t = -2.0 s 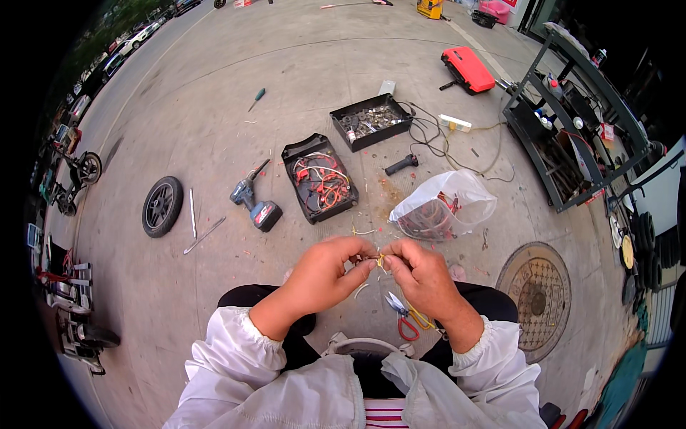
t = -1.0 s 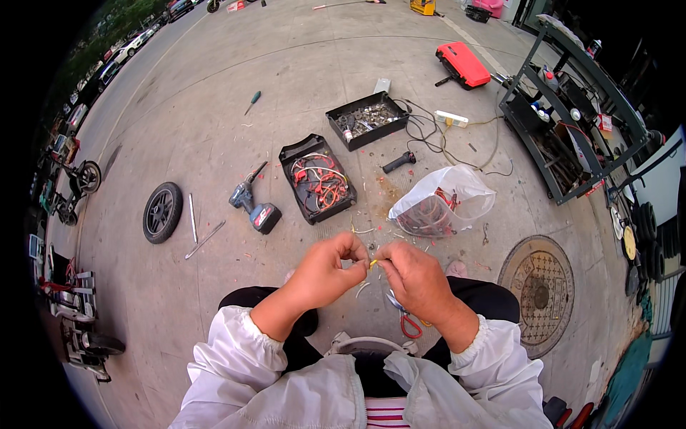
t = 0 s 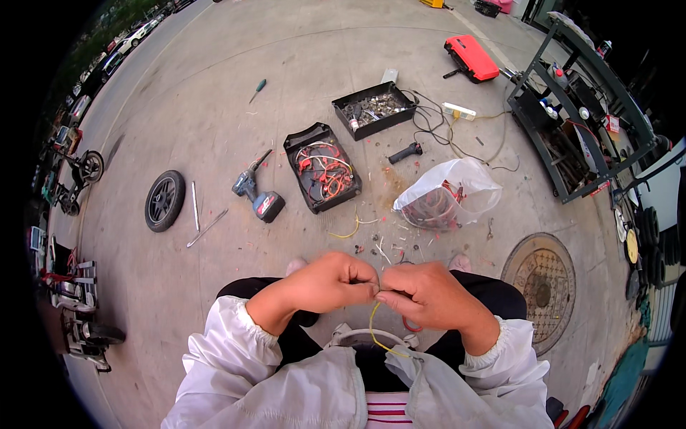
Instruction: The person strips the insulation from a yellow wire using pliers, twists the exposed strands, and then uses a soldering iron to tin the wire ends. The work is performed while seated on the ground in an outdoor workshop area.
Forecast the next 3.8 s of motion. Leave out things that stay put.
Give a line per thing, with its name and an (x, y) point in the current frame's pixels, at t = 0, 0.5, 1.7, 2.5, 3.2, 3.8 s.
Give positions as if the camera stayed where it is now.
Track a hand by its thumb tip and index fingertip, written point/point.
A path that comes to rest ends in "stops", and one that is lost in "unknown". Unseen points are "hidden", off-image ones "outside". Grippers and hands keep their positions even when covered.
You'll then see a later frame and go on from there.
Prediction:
yellow wire: (374, 330) (403, 337) (404, 253) (384, 274) (382, 324) (401, 281)
left hand: (373, 291)/(364, 299) (390, 275)/(390, 288) (369, 247)/(370, 253) (391, 284)/(372, 288) (393, 253)/(378, 273) (408, 205)/(389, 225)
right hand: (383, 300)/(394, 293) (398, 270)/(403, 277) (454, 236)/(444, 243) (385, 283)/(395, 287) (398, 260)/(403, 271) (423, 215)/(432, 230)

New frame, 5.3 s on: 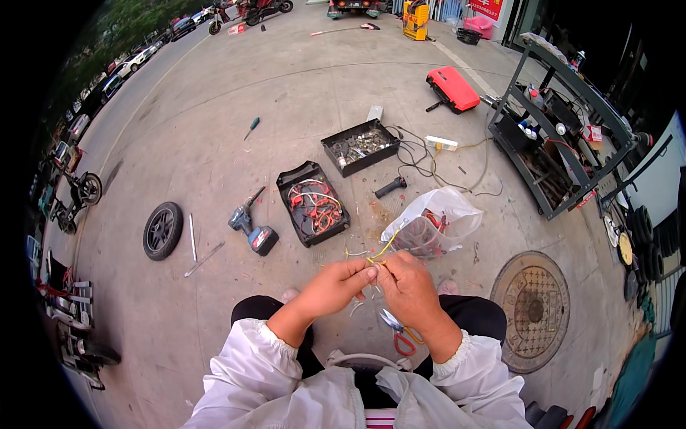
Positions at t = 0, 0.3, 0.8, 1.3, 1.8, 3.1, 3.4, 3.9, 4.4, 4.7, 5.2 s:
yellow wire: (384, 249) (391, 240) (385, 226) (380, 218) (397, 218) (387, 303) (397, 302) (305, 242) (352, 259) (356, 254) (415, 225)
left hand: (375, 271)/(376, 283) (378, 250)/(385, 266) (377, 236)/(383, 250) (392, 239)/(393, 249) (372, 234)/(367, 254) (376, 286)/(370, 308) (375, 295)/(367, 318) (268, 234)/(266, 255) (311, 231)/(308, 256) (327, 233)/(327, 258) (369, 257)/(381, 235)
right hand: (383, 264)/(380, 262) (385, 244)/(370, 243) (384, 230)/(377, 230) (393, 225)/(390, 226) (392, 223)/(390, 220) (403, 293)/(403, 299) (405, 301)/(406, 306) (442, 285)/(444, 292) (399, 276)/(399, 266) (359, 271)/(356, 270) (385, 261)/(388, 257)

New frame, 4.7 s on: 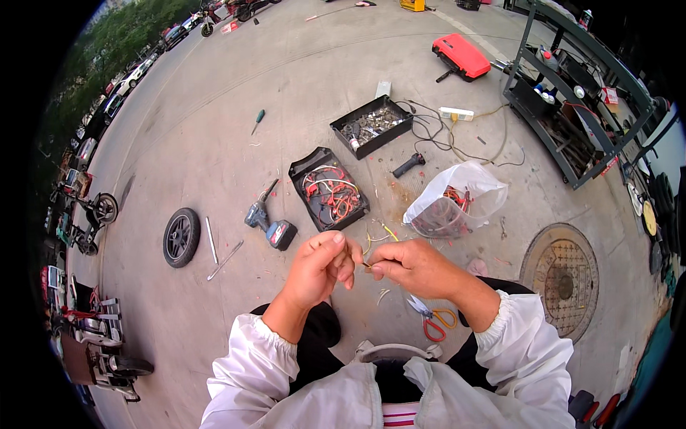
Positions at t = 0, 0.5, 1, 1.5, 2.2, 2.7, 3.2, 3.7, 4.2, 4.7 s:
yellow wire: (373, 253) (437, 212) (397, 246) (391, 268) (421, 216) (386, 203) (424, 206) (406, 203) (404, 208) (387, 217)
left hand: (338, 234)/(341, 261) (388, 254)/(399, 229) (380, 250)/(376, 246) (378, 272)/(375, 268) (376, 261)/(375, 272) (382, 265)/(385, 279) (391, 271)/(390, 277) (382, 264)/(388, 266) (377, 258)/(381, 267) (378, 264)/(382, 264)
right hand: (378, 271)/(375, 268) (407, 255)/(410, 251) (399, 250)/(409, 246) (401, 265)/(404, 264) (396, 224)/(394, 232) (398, 223)/(385, 225) (401, 218)/(413, 230) (389, 231)/(391, 239) (385, 254)/(387, 252) (384, 267)/(394, 259)

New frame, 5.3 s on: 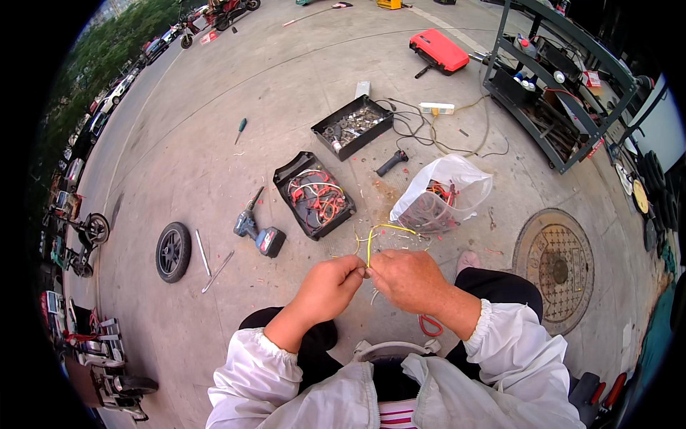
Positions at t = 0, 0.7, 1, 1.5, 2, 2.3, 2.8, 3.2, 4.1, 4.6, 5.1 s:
yellow wire: (375, 227) (379, 249) (375, 267) (378, 279) (381, 303) (380, 282) (377, 294) (397, 309) (375, 282) (364, 293) (365, 276)
left hand: (362, 273)/(363, 274) (359, 288)/(361, 298) (370, 304)/(364, 306) (380, 323)/(364, 317) (329, 261)/(352, 316) (336, 252)/(355, 303) (367, 292)/(358, 314) (363, 264)/(347, 288) (360, 282)/(359, 278) stops
right hand: (371, 275)/(381, 270) (369, 289)/(379, 278) (374, 295)/(384, 289) (383, 301)/(395, 301) (387, 301)/(396, 314) (383, 287)/(390, 301) (376, 296)/(395, 301) (385, 254)/(400, 281) (375, 288)/(375, 270) (371, 268)/(369, 269) (374, 275)/(374, 271)

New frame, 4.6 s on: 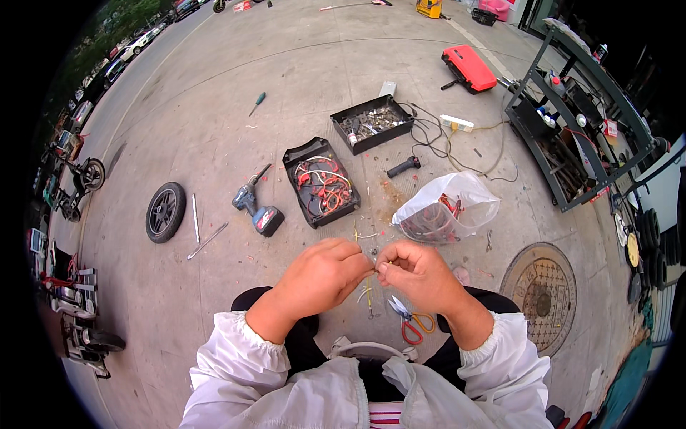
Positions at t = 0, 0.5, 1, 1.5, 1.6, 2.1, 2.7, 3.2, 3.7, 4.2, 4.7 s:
yellow wire: (370, 291) (372, 274) (384, 273) (373, 269) (370, 269) (367, 287) (373, 300) (352, 324) (381, 282) (363, 301) (383, 251)
left hand: (363, 278)/(364, 269) (364, 279)/(362, 272) (370, 280)/(376, 271) (363, 284)/(366, 279) (359, 288)/(359, 284) (360, 303)/(364, 300) (367, 302)/(373, 299) (380, 294)/(371, 295) (381, 232)/(378, 249) (374, 256)/(369, 259) (375, 267)/(370, 264)
right hand: (381, 267)/(379, 267) (381, 274)/(382, 270) (386, 269)/(384, 272) (383, 289)/(385, 280) (380, 293)/(380, 284) (375, 311)/(377, 309) (379, 305)/(381, 307) (380, 280)/(381, 293) (398, 233)/(402, 248) (390, 255)/(385, 242) (386, 253)/(390, 247)

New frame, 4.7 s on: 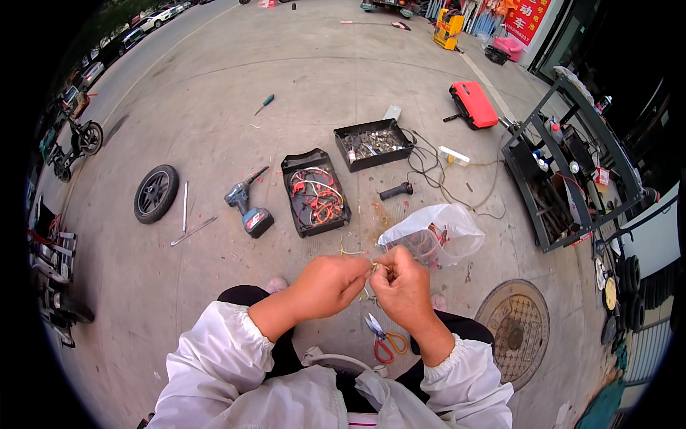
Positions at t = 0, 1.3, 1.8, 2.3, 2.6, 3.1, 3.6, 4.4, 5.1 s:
yellow wire: (374, 267) (352, 308) (378, 275) (377, 256) (363, 241) (382, 278) (362, 292) (354, 294) (358, 282)
left hand: (366, 280)/(361, 277) (371, 255)/(365, 276) (375, 213)/(379, 227) (366, 203)/(356, 225) (353, 205)/(343, 226) (356, 247)/(356, 251) (353, 254)/(350, 266) (355, 265)/(350, 268) (352, 288)/(351, 285)
right hand: (377, 269)/(381, 264) (373, 258)/(376, 271) (389, 218)/(391, 230) (397, 211)/(397, 227) (388, 218)/(384, 216) (372, 261)/(368, 258) (360, 263)/(364, 256) (366, 269)/(369, 265) (358, 286)/(358, 284)

